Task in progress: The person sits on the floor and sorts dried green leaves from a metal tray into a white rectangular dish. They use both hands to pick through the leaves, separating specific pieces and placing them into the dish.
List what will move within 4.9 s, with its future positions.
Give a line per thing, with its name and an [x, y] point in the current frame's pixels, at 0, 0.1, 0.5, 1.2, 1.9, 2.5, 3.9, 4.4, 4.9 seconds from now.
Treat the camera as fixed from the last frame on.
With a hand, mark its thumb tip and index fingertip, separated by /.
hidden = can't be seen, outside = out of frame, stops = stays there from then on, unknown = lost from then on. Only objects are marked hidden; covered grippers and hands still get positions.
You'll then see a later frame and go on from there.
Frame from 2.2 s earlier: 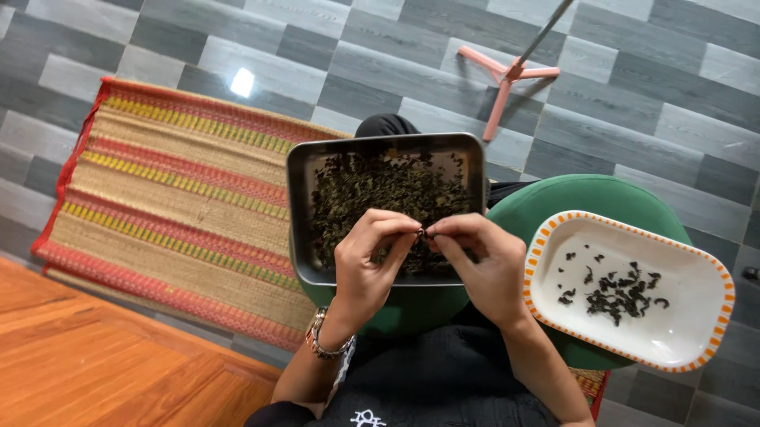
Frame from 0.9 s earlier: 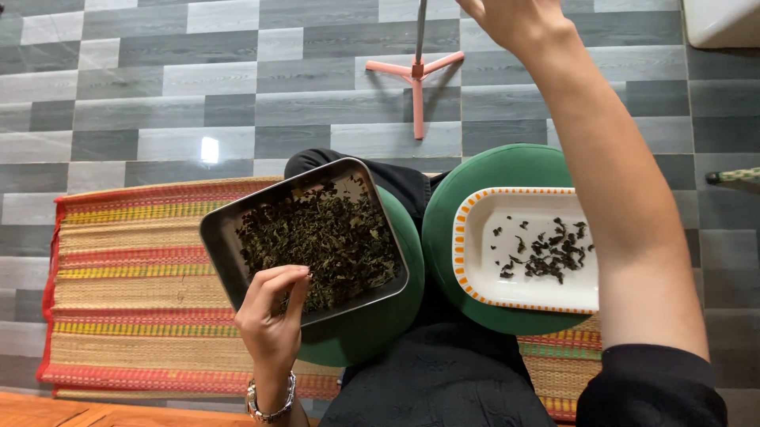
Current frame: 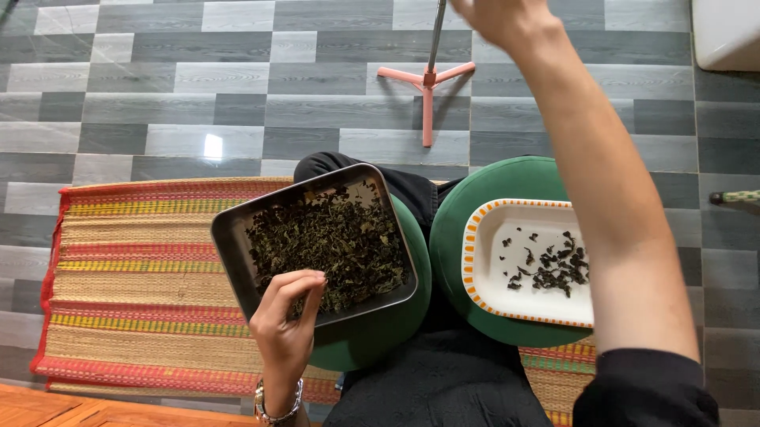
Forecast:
small dark dried leaf piece: [324, 279] [323, 276] [334, 276] [349, 277] [355, 283] [550, 279] hidden hidden hidden
left hand: [323, 285]/[322, 278] [321, 280]/[321, 278] [332, 281]/[324, 281] [345, 281]/[343, 279] [347, 288]/[345, 275] [313, 239]/[308, 234] [355, 254]/[345, 240] [350, 237]/[355, 236] [350, 305]/[360, 305]

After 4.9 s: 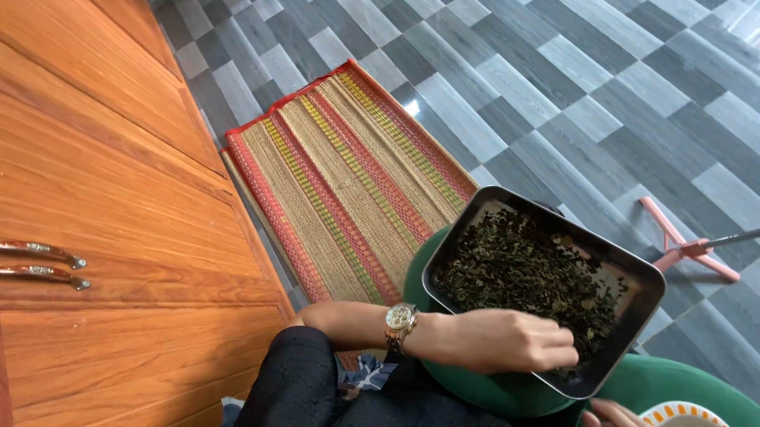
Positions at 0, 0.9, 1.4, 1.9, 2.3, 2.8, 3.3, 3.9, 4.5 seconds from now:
left hand: [547, 347]/[560, 358] [558, 376]/[573, 375] [503, 333]/[506, 300] [508, 318]/[506, 311] [511, 316]/[512, 310] [517, 313]/[534, 289] [534, 322]/[542, 300] [541, 320]/[542, 310] [552, 349]/[558, 340]
right hand: [584, 399]/[588, 393] [571, 381]/[572, 378] unknown

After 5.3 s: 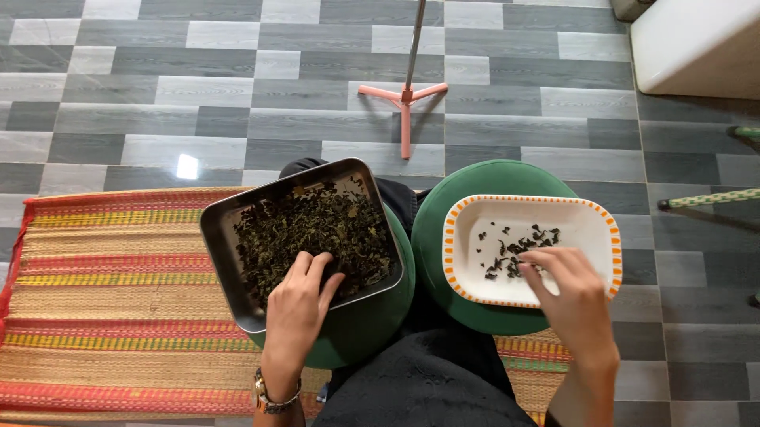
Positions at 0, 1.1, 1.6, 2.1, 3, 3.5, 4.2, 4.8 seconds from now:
small dark dried leaf piece: hidden hidden hidden hidden hidden [329, 262] [337, 260] [347, 273]
left hand: [341, 276]/[327, 259] [318, 272]/[307, 283] [331, 268]/[322, 260] [335, 266]/[324, 255] [322, 264]/[321, 260] [327, 267]/[325, 261] [334, 270]/[332, 253] [345, 280]/[342, 273]
right hand: [520, 268]/[521, 258] [346, 275]/[347, 266] [345, 273]/[348, 271] [363, 283]/[363, 275] [363, 276]/[371, 272] [331, 267]/[325, 255] [343, 262]/[343, 259] [344, 277]/[351, 265]

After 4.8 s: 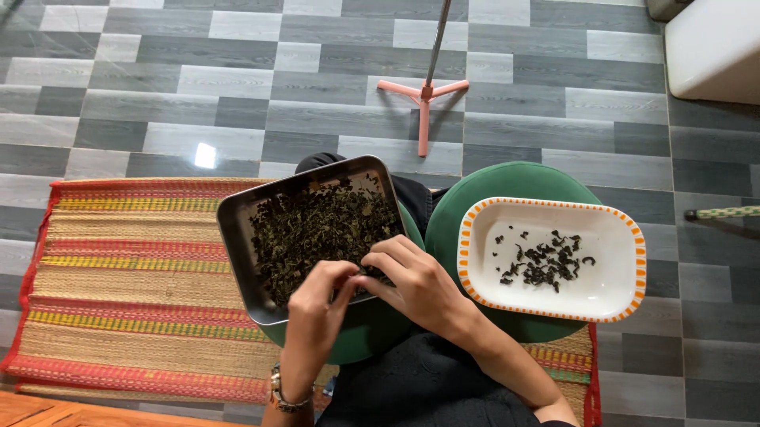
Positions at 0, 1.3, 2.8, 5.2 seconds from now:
left hand: [358, 278]/[357, 271] [318, 254]/[318, 243] [307, 276]/[322, 258] [315, 268]/[320, 275]
right hand: [358, 276]/[365, 264] [455, 266]/[461, 264] [424, 273]/[427, 264] unknown

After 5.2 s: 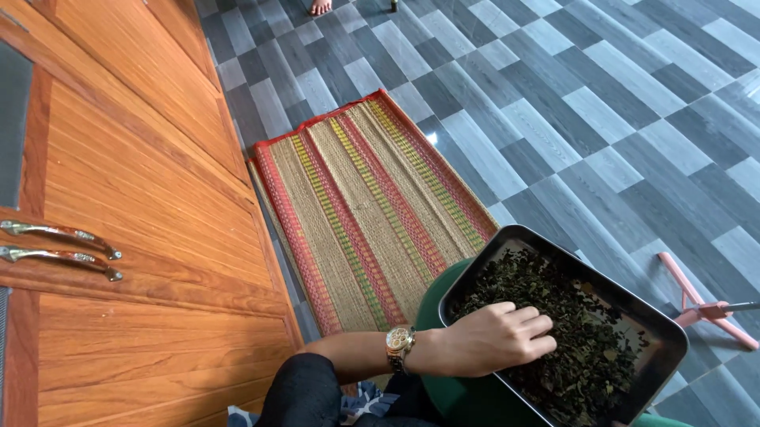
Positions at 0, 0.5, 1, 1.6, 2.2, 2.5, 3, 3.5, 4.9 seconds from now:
left hand: [530, 335]/[531, 345] [518, 345]/[518, 336] [535, 347]/[520, 336] [540, 344]/[529, 338] [528, 327]/[538, 290] [534, 344]/[534, 286] [534, 352]/[558, 311] [551, 346]/[562, 337] [567, 307]/[571, 309]

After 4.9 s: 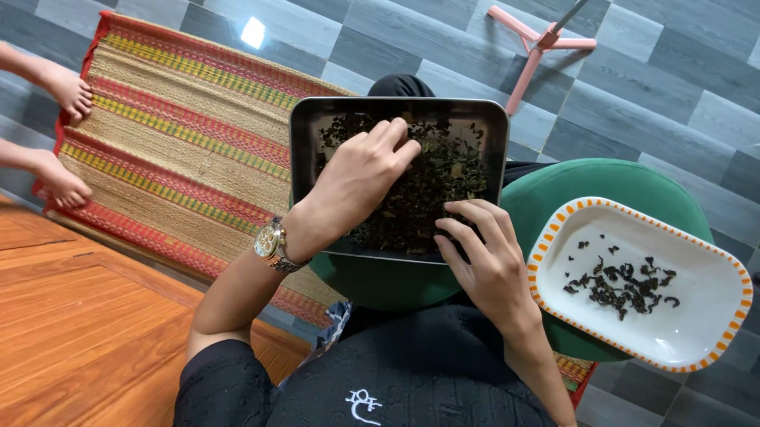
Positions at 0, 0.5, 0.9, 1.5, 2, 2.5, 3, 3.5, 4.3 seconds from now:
small dark dried leaf piece: hidden hidden hidden hidden hidden hidden hidden [435, 224] [666, 280]
left hand: [401, 155]/[404, 156] [399, 155]/[394, 144] [400, 153]/[405, 143] [425, 139]/[428, 137] [445, 143]/[446, 142] [410, 222]/[425, 205] [428, 238]/[433, 225] [424, 216]/[408, 212] [415, 219]/[429, 216]
right hand: [439, 231]/[438, 220] [441, 231]/[441, 220] [437, 232]/[438, 220] [435, 238]/[433, 226] [439, 224]/[437, 216] [445, 240]/[450, 218] [446, 235]/[440, 216] [449, 233]/[440, 228] [670, 284]/[679, 286]

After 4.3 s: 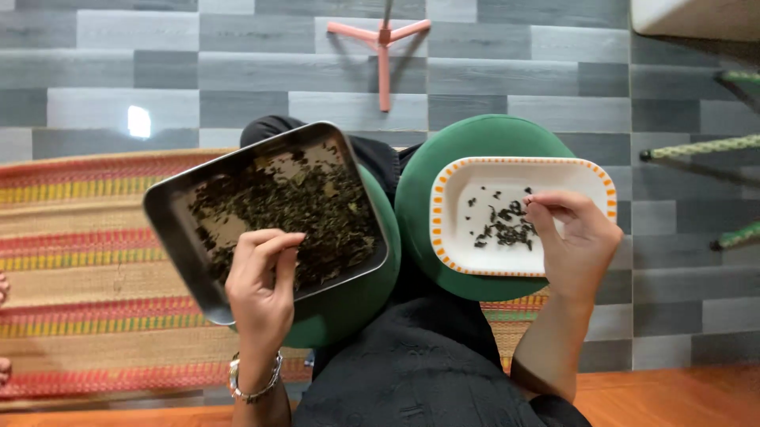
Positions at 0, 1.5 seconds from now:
left hand: [289, 245]/[301, 236] [337, 264]/[331, 263]
right hand: [532, 199]/[538, 198] [351, 271]/[345, 262]

